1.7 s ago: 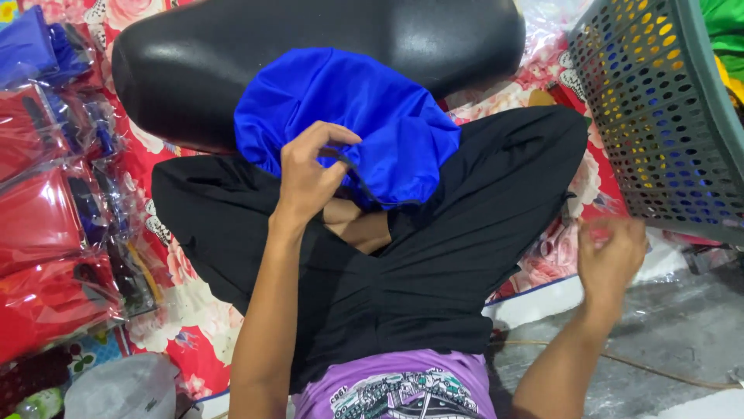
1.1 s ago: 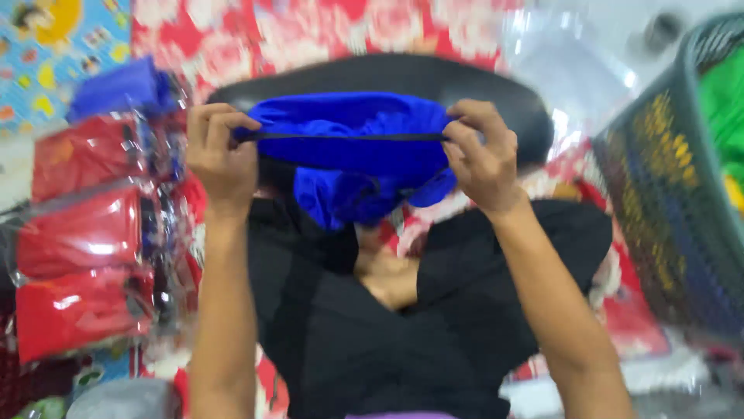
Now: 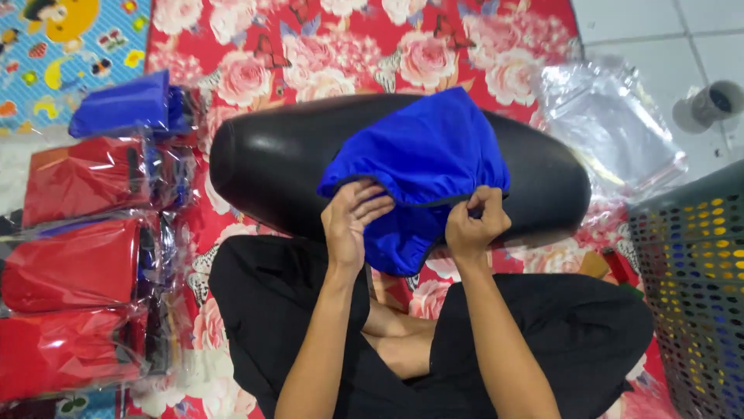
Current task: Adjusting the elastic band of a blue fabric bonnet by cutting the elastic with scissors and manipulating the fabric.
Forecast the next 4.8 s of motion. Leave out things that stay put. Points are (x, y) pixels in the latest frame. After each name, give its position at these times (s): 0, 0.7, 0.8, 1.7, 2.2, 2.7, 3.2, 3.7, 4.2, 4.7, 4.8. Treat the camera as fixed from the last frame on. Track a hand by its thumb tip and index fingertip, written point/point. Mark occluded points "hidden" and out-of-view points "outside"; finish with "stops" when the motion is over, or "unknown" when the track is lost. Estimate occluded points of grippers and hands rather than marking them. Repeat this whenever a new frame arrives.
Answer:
left hand: (351, 190)/(373, 181) (354, 199)/(361, 190) (354, 196)/(358, 190) (358, 200)/(365, 208) (427, 221)/(415, 218) (415, 210)/(410, 202) (383, 215)/(393, 222) (147, 240)/(130, 235) (238, 247)/(228, 258) (400, 223)/(385, 196) (394, 207)/(390, 202)
right hand: (477, 201)/(472, 211) (454, 182)/(445, 194) (460, 181)/(451, 198) (455, 193)/(442, 197) (444, 201)/(439, 206) (431, 205)/(427, 202) (434, 204)/(429, 205) (448, 193)/(447, 207) (451, 190)/(446, 203) (452, 194)/(439, 204) (440, 203)/(433, 203)

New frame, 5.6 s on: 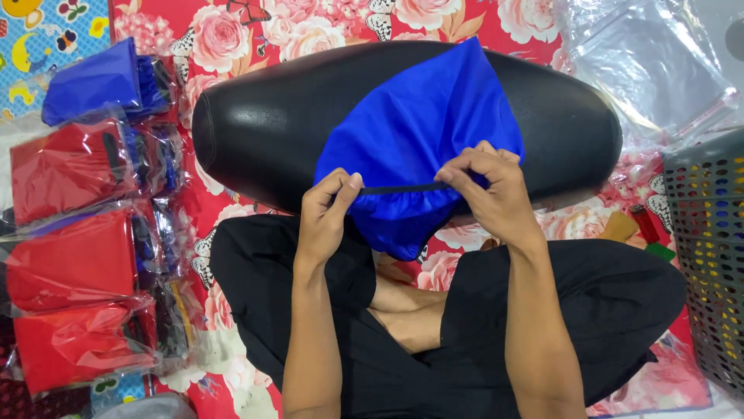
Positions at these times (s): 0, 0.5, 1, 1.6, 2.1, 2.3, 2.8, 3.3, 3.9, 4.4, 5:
blue fabric bonnet with black elastic: (418, 149) (416, 148) (415, 142) (418, 142) (409, 144) (408, 145) (408, 147) (412, 147) (404, 151) stops
left hand: (357, 176)/(358, 207) (353, 186)/(367, 199) (363, 193)/(361, 194) (365, 185)/(353, 144) (361, 173)/(367, 182) (353, 171)/(360, 178) (349, 171)/(356, 176) (355, 171)/(361, 172) (342, 166)/(349, 185) (338, 165)/(344, 178) (391, 217)/(373, 205)
right hand: (439, 171)/(439, 178) (436, 173)/(435, 179) (449, 152)/(447, 160) (445, 161)/(434, 171) (460, 151)/(447, 163) (475, 145)/(463, 153) (491, 142)/(479, 147) (482, 141)/(474, 143) (457, 149)/(460, 159) (458, 148)/(464, 153) (456, 159)/(447, 168)

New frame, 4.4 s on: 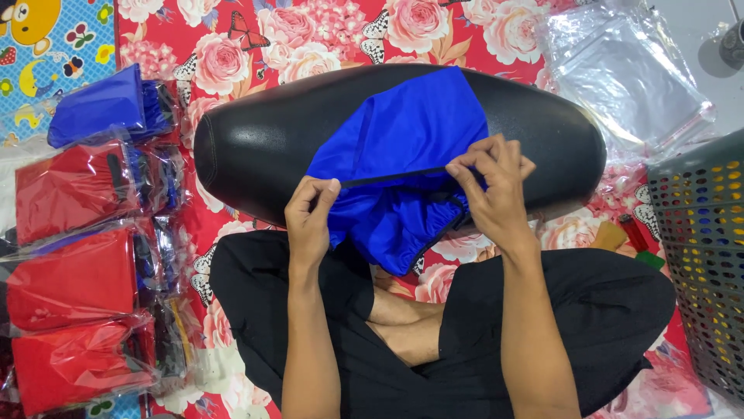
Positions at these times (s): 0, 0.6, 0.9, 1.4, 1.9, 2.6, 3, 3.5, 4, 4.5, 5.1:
blue fabric bonnet with black elastic: (399, 166) (397, 166) (391, 168) (385, 167) (407, 159) (404, 164) (405, 167) (396, 176) (394, 182) (390, 181) (395, 171)
left hand: (336, 181)/(341, 193) (387, 230)/(369, 219) (378, 193)/(380, 192) (322, 183)/(327, 186) (328, 196)/(338, 203) (362, 194)/(358, 196) (359, 190)/(356, 182) (349, 198)/(353, 210) (342, 192)/(337, 214) (345, 192)/(343, 208) (353, 222)/(337, 169)
right hand: (448, 163)/(454, 169) (447, 174)/(438, 182) (418, 186)/(419, 193) (430, 176)/(425, 182) (495, 148)/(492, 159) (471, 155)/(465, 158) (410, 187)/(402, 189) (421, 177)/(418, 187) (437, 174)/(430, 176) (444, 172)/(439, 173) (456, 172)/(457, 196)

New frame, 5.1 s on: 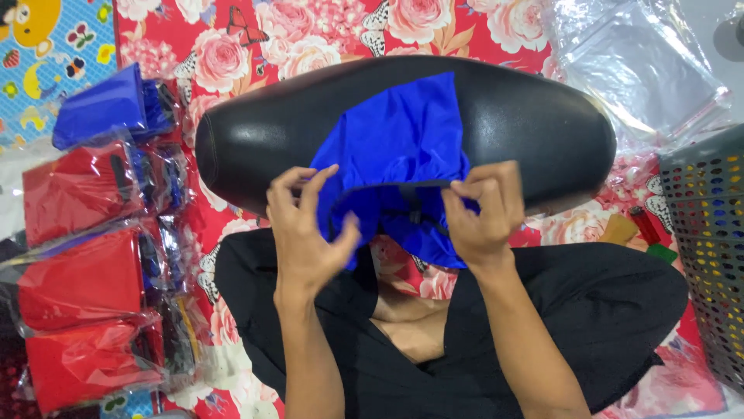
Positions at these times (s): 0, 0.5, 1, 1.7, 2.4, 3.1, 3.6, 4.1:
blue fabric bonnet with black elastic: (393, 166) (387, 169) (400, 169) (406, 170) (403, 176) (402, 172) (390, 174) (389, 188)
left hand: (351, 219)/(334, 166) (359, 188)/(366, 200) (327, 190)/(331, 205) (365, 190)/(365, 182) (341, 179)/(345, 204) (335, 189)/(344, 183) (389, 200)/(381, 192) (332, 195)/(345, 200)
right hand: (456, 166)/(457, 191) (437, 168)/(435, 186) (518, 144)/(511, 153) (465, 162)/(468, 144) (464, 157)/(474, 181) (451, 161)/(450, 165) (425, 179)/(428, 191) (458, 160)/(456, 179)

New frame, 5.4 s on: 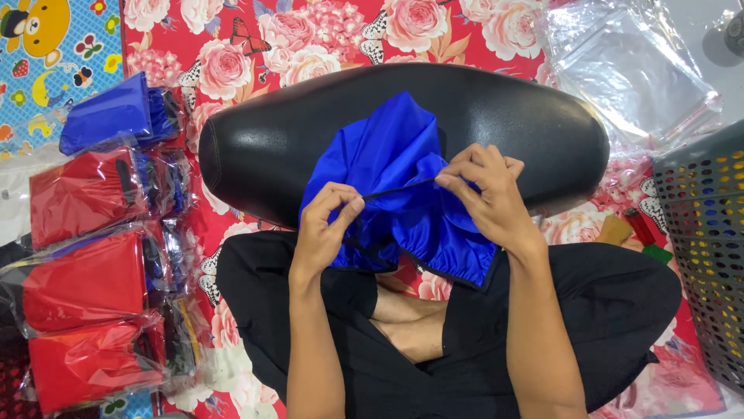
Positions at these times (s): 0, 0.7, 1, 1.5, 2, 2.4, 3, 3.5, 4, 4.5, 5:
left hand: (362, 199)/(364, 206) (379, 202)/(372, 195) (342, 198)/(355, 208) (396, 206)/(392, 207) (334, 195)/(344, 209) (311, 191)/(320, 203) (357, 193)/(358, 191) (346, 190)/(351, 198) (372, 197)/(362, 185) (361, 206)/(360, 223) (356, 197)/(363, 205)
right hand: (437, 174)/(434, 182) (429, 179)/(427, 173) (454, 162)/(446, 169) (425, 188)/(427, 198) (455, 156)/(456, 178) (488, 141)/(490, 165) (431, 173)/(431, 172) (459, 157)/(461, 170) (418, 181)/(419, 178) (455, 165)/(441, 177) (417, 183)/(419, 200)

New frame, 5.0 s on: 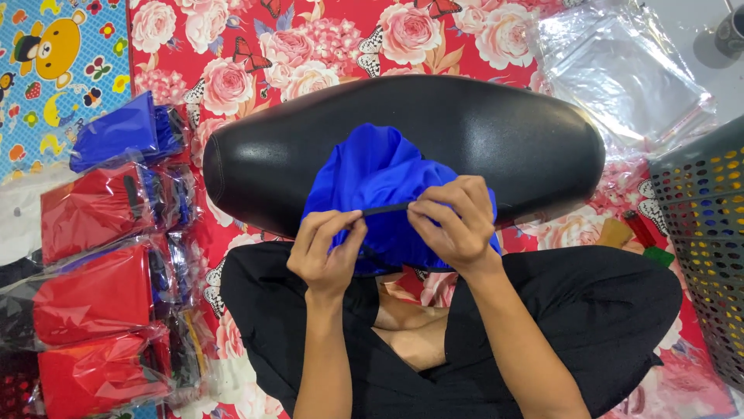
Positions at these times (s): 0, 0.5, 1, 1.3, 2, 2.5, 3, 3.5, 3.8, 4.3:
blue fabric bonnet with black elastic: (388, 198) (390, 202) (396, 205) (397, 204) (390, 204) (392, 204) (382, 200) (380, 201) (387, 204) (401, 207)
left hand: (352, 205)/(358, 213) (329, 205)/(337, 216) (327, 202)/(331, 214) (344, 204)/(344, 211) (345, 203)/(350, 217) (357, 204)/(357, 208) (368, 225)/(345, 235) (353, 209)/(356, 220) (337, 210)/(344, 221) (338, 214)/(349, 228)
right hand: (411, 190)/(413, 207) (461, 157)/(465, 174) (507, 144)/(503, 156) (490, 152)/(484, 168) (443, 179)/(443, 184) (446, 174)/(442, 180) (435, 179)/(431, 194) (409, 195)/(412, 210) (446, 172)/(447, 190) (504, 146)/(506, 164)

